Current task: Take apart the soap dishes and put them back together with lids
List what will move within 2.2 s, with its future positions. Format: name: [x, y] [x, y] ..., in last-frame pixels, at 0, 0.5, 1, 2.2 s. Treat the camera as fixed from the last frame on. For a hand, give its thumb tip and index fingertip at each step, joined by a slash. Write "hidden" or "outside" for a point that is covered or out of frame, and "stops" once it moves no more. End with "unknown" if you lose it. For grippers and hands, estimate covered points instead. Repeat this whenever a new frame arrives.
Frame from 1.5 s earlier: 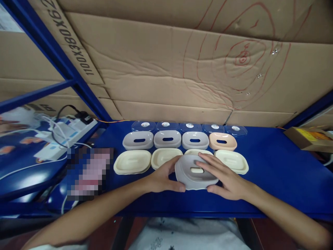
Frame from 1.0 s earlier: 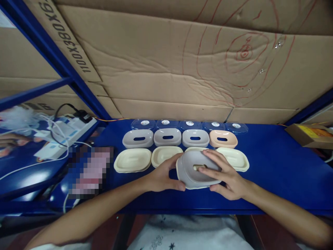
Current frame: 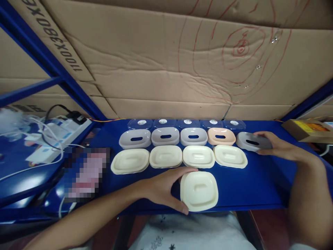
grey slotted soap dish insert: [253, 142] [251, 139] [247, 137] [247, 137]
cream soap dish base: [199, 190] [200, 190] [200, 187] [267, 154]
left hand: [185, 222]/[198, 170] [187, 221]/[199, 170] [189, 219]/[200, 168] [190, 194]/[198, 182]
right hand: [256, 149]/[254, 135] [254, 144]/[256, 129] [240, 147]/[239, 127] [272, 162]/[271, 151]

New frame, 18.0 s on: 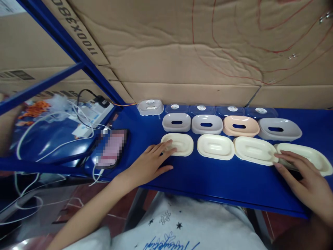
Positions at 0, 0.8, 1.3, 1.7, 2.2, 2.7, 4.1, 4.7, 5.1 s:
grey slotted soap dish insert: [176, 123] [178, 122] [172, 140] [172, 144] [174, 144] [176, 140] [171, 150] [171, 150] [174, 152]
cream soap dish base: [177, 144] [169, 146] [169, 146] [169, 146] [169, 146] [169, 146] hidden hidden hidden
clear lid with sticker: [177, 109] [177, 109] [177, 109] [177, 109] [177, 109] [177, 109] [170, 143] [172, 147] [175, 149]
left hand: [172, 166]/[177, 151] [176, 130]/[178, 111] [170, 153]/[175, 127] [172, 155]/[177, 130] [173, 158]/[178, 133] [172, 149]/[180, 132] [166, 154]/[176, 131] [169, 160]/[180, 137] [172, 164]/[182, 140]

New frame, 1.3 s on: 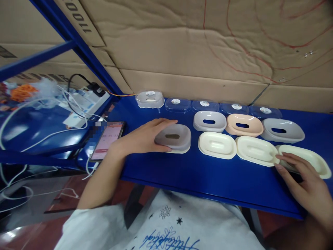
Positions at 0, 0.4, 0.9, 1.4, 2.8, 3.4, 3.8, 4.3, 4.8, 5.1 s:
grey slotted soap dish insert: [173, 136] [173, 140] [174, 140] [178, 136] [173, 147] [173, 147] [176, 149] [182, 149] stops
clear lid with sticker: [178, 105] [178, 105] [178, 105] [178, 105] [172, 139] [173, 144] [176, 146] [182, 146] stops
left hand: [171, 150]/[177, 122] [172, 152]/[178, 126] [173, 155]/[180, 129] [173, 145]/[181, 128] [167, 151]/[178, 127] [169, 156]/[182, 133] [172, 161]/[184, 136] [183, 165]/[192, 134] [191, 157]/[196, 136] [192, 156]/[196, 137]

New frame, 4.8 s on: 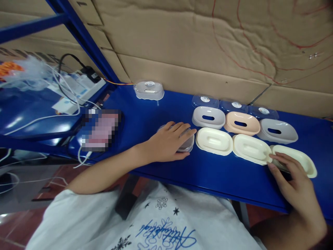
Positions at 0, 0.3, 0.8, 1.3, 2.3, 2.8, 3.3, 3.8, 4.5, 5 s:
grey slotted soap dish insert: [182, 141] [182, 142] [175, 120] [173, 110] [177, 96] stops
clear lid with sticker: [182, 138] [182, 139] [175, 117] [172, 106] [178, 93] stops
cream soap dish base: [214, 141] [214, 141] [214, 141] [214, 141] [214, 141] [214, 141] [214, 141] [190, 149] [193, 157] [196, 159]
left hand: [188, 151]/[194, 131] [188, 151]/[194, 132] [180, 129]/[182, 109] [176, 124]/[176, 117] [183, 124]/[182, 109] [189, 131]/[194, 119] [186, 128]/[193, 116] [188, 150]/[178, 147] [182, 173]/[197, 150] [180, 168]/[198, 141]
right hand: [269, 166]/[269, 156] [270, 166]/[269, 156] [270, 166]/[269, 157] [270, 166]/[269, 157] [270, 166]/[268, 156] [269, 167]/[269, 156] [269, 167]/[268, 156] [269, 166]/[268, 156] [280, 157]/[280, 147] [208, 134]/[203, 126]

